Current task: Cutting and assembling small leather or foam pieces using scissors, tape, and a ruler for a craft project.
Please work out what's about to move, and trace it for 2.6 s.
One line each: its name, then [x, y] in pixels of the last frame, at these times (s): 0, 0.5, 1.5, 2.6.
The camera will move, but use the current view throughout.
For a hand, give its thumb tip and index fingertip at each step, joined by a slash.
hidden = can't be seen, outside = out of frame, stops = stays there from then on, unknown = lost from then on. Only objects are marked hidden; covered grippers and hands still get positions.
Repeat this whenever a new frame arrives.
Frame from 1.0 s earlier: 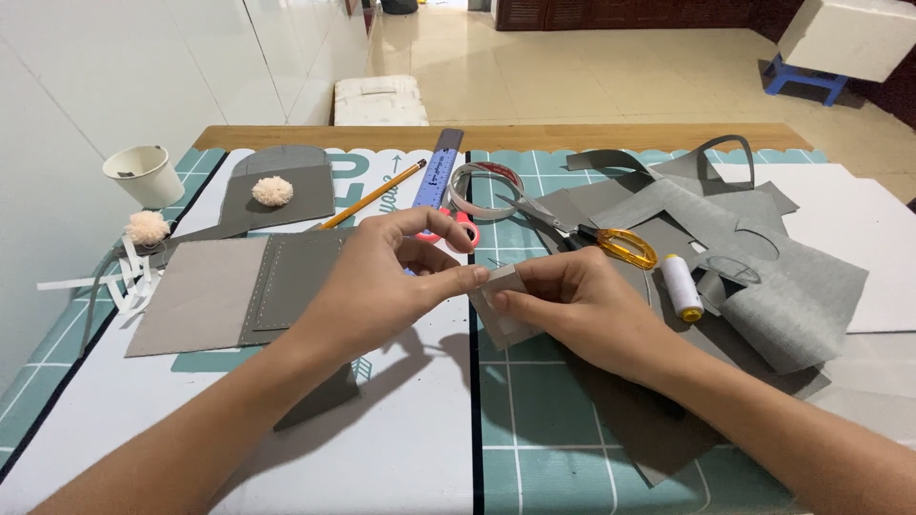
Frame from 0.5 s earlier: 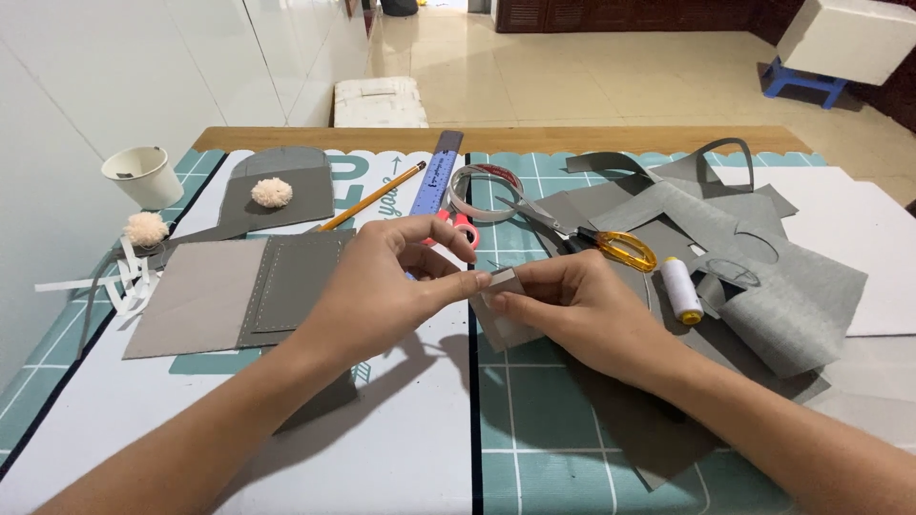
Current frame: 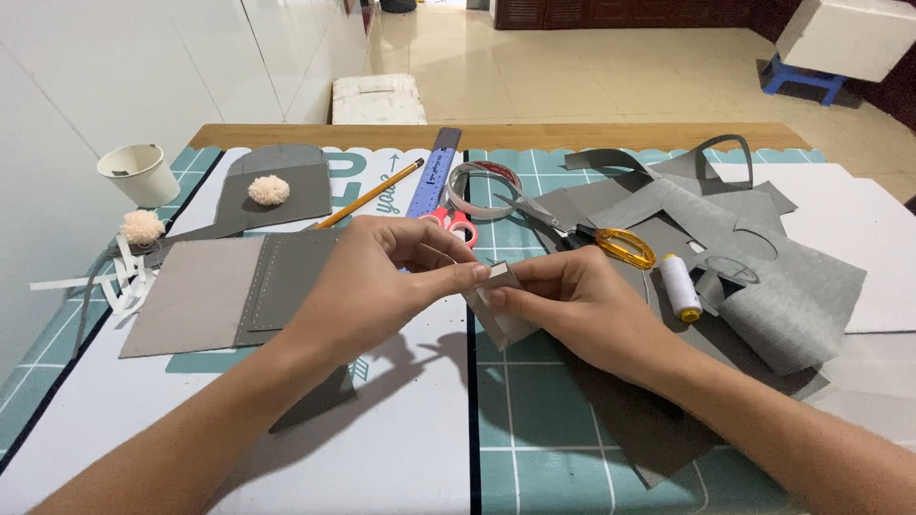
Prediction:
small gray leather piece with tape: [499, 308] [497, 309] [493, 306] [515, 295]
left hand: [492, 273]/[480, 276] [490, 269]/[483, 284] [493, 263]/[487, 274] [484, 272]/[479, 254]
right hand: [490, 295]/[467, 289] [487, 297]/[466, 292] [485, 296]/[467, 284] [520, 251]/[519, 298]

